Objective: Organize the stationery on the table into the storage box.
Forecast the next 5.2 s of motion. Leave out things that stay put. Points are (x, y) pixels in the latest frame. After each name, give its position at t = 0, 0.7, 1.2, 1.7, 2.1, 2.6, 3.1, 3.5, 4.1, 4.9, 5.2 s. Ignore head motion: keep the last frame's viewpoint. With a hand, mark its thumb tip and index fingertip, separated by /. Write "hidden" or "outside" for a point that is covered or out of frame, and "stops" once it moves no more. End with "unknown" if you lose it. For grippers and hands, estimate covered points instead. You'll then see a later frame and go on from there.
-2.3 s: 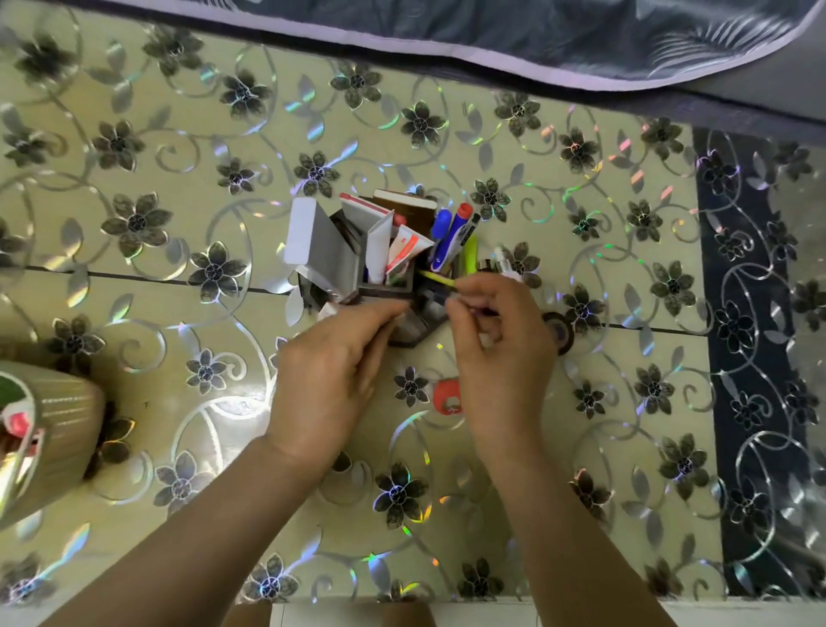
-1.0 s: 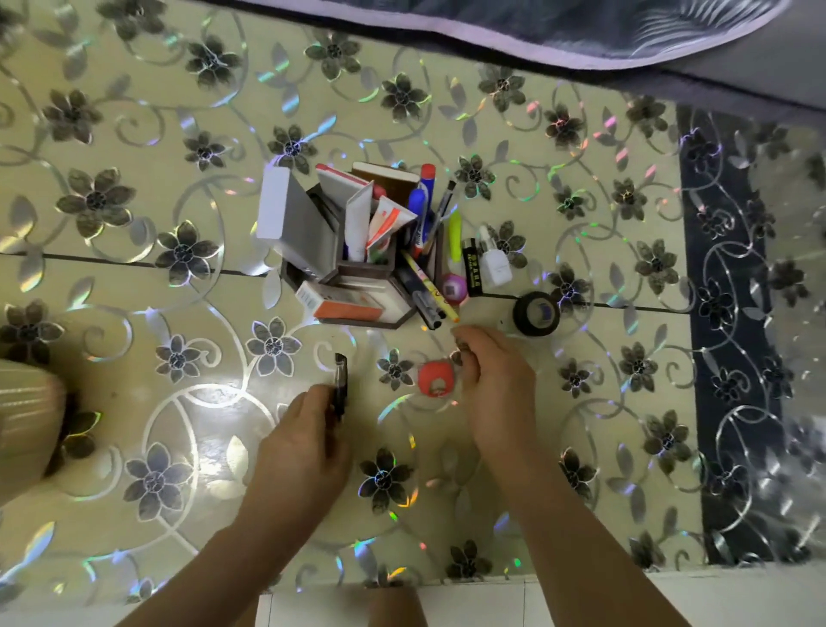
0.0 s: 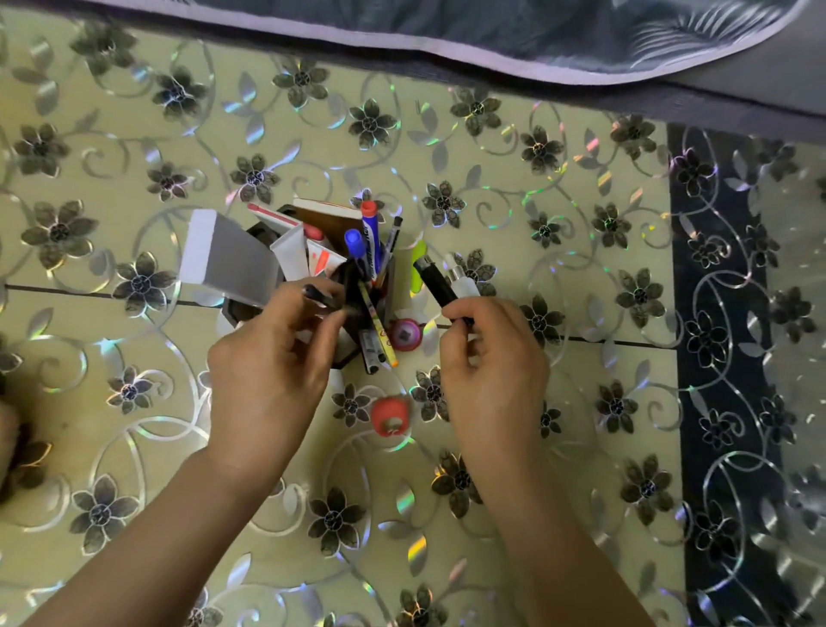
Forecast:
flat black rectangular case: (439, 287) (396, 321) (328, 342) (324, 339) (324, 339) (324, 339) hidden hidden hidden hidden hidden
white dropper bottle: (463, 283) (463, 283) (463, 283) (457, 281) (464, 302) (470, 309) (410, 314) (388, 305) (355, 312) (301, 345) (302, 346)
small red and pink bottle: (405, 335) (405, 335) (405, 335) (405, 335) (383, 338) (353, 342) (318, 347) (329, 342) stops
small orange and white carton: (268, 340) (268, 340) (268, 340) (268, 340) (268, 340) (268, 340) (285, 342) (299, 343) (319, 345) (281, 335) (268, 330)
left hand: (342, 312)/(333, 292) (320, 365)/(335, 329) (288, 360)/(303, 321) (425, 375)/(456, 353) (433, 383)/(431, 329) (447, 403)/(460, 358) (335, 352)/(316, 337) (286, 373)/(304, 326) (323, 367)/(304, 324) (270, 361)/(263, 307) (293, 391)/(310, 352)
right hand: (462, 323)/(447, 314) (418, 331)/(414, 315) (358, 346)/(341, 321) (460, 286)/(465, 273) (480, 311)/(481, 300) (473, 329)/(478, 311) (386, 339)/(401, 312) (369, 333)/(381, 292) (352, 320)/(356, 296) (305, 349)/(301, 344) (385, 358)/(359, 328)

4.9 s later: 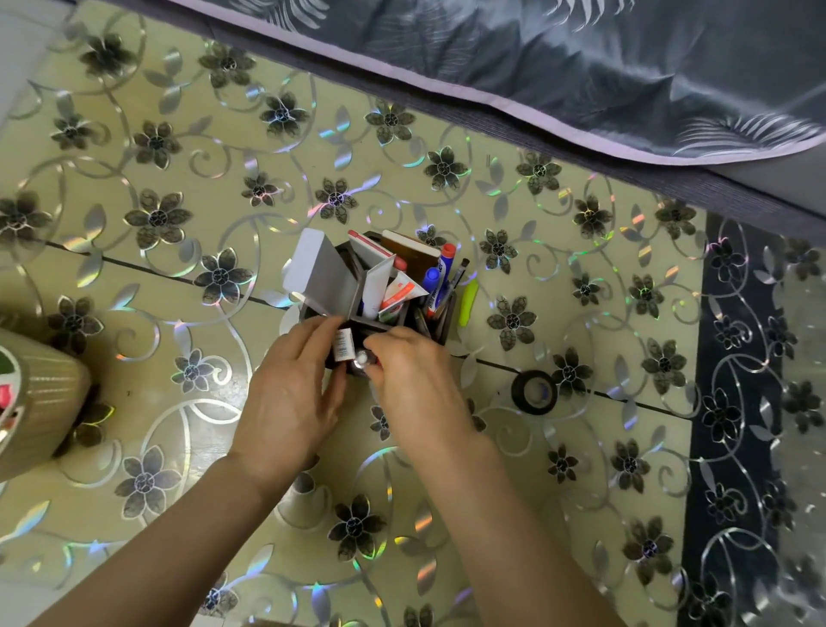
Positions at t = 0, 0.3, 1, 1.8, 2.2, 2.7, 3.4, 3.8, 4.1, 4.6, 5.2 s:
lime green utility knife: (467, 303) (467, 303) (475, 289) (422, 345) hidden hidden hidden hidden hidden hidden hidden
black tape roll: (534, 392) (534, 392) (536, 388) (517, 361) (452, 345) (376, 349) (387, 342) (378, 342) stops
red pencil sharpener: (425, 437) (425, 437) (425, 437) (425, 437) (425, 437) (425, 437) (425, 437) (415, 436) (470, 374) (422, 315) outside
left hand: (338, 368)/(341, 319) (359, 399)/(382, 368) (487, 334)/(495, 305) (394, 383)/(418, 355) (343, 356)/(373, 320) (344, 389)/(348, 343) (363, 344)/(366, 334) (345, 365)/(364, 335) (352, 353)/(363, 328) (303, 316)/(292, 294) (325, 306)/(322, 283)
right hand: (371, 362)/(368, 358) (445, 384)/(428, 354) (528, 424)/(530, 405) (513, 387)/(517, 362) (462, 373)/(450, 328) (376, 366)/(371, 337) (418, 347)/(402, 325) (412, 460)/(412, 427) (471, 377)/(474, 371) (424, 312)/(428, 311) (434, 338)/(422, 299)

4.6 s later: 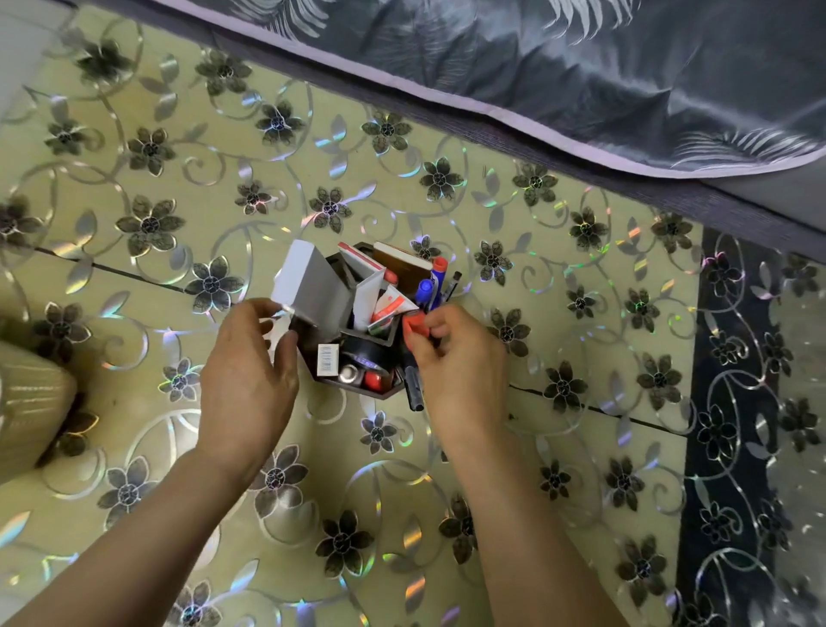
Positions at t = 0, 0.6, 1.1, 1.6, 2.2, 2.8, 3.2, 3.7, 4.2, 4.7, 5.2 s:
hexagonal desk organizer: (368, 319) (371, 325) (508, 394) (757, 466) (813, 360) stops
cream plastic basket of toys: (28, 407) (28, 407) (28, 407) (28, 407) (28, 407) (28, 407) (28, 407) (28, 407) outside (22, 389) (409, 411)
red pencil sharpener: (416, 326) outside stops
left hand: (290, 329)/(280, 307) (315, 318)/(313, 294) (446, 371)/(458, 378) (722, 417)/(725, 407) (807, 334)/outside (697, 387)/(704, 350) (491, 409)/(492, 354) outside outside outside (316, 427)/(329, 338)
right hand: (414, 326)/(419, 325) (425, 352)/(414, 311) (564, 426)/(570, 381) (814, 531)/(812, 502) outside (776, 438)/(753, 428) (568, 410)/(574, 378) (98, 433)/(157, 368) outside (72, 468)/(51, 360) (493, 508)/(536, 426)

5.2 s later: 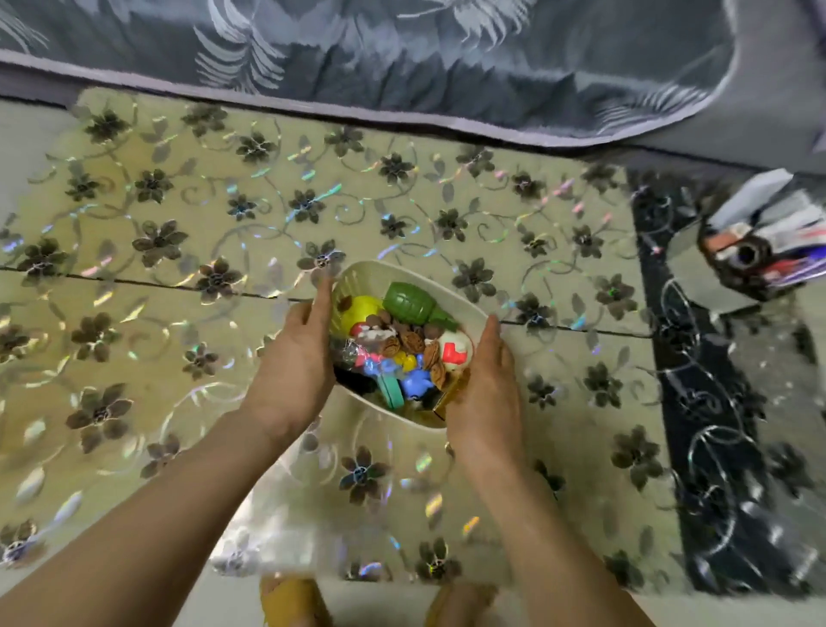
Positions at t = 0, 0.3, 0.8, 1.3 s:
cream plastic basket of toys: (404, 345) (543, 373) (687, 398) (706, 387)
left hand: (324, 345)/(323, 266) (520, 353)/(554, 282) (713, 347)/(778, 307) (746, 342)/(814, 309)
right hand: (480, 385)/(498, 307) (667, 432)/(716, 370) (819, 467)/outside outside

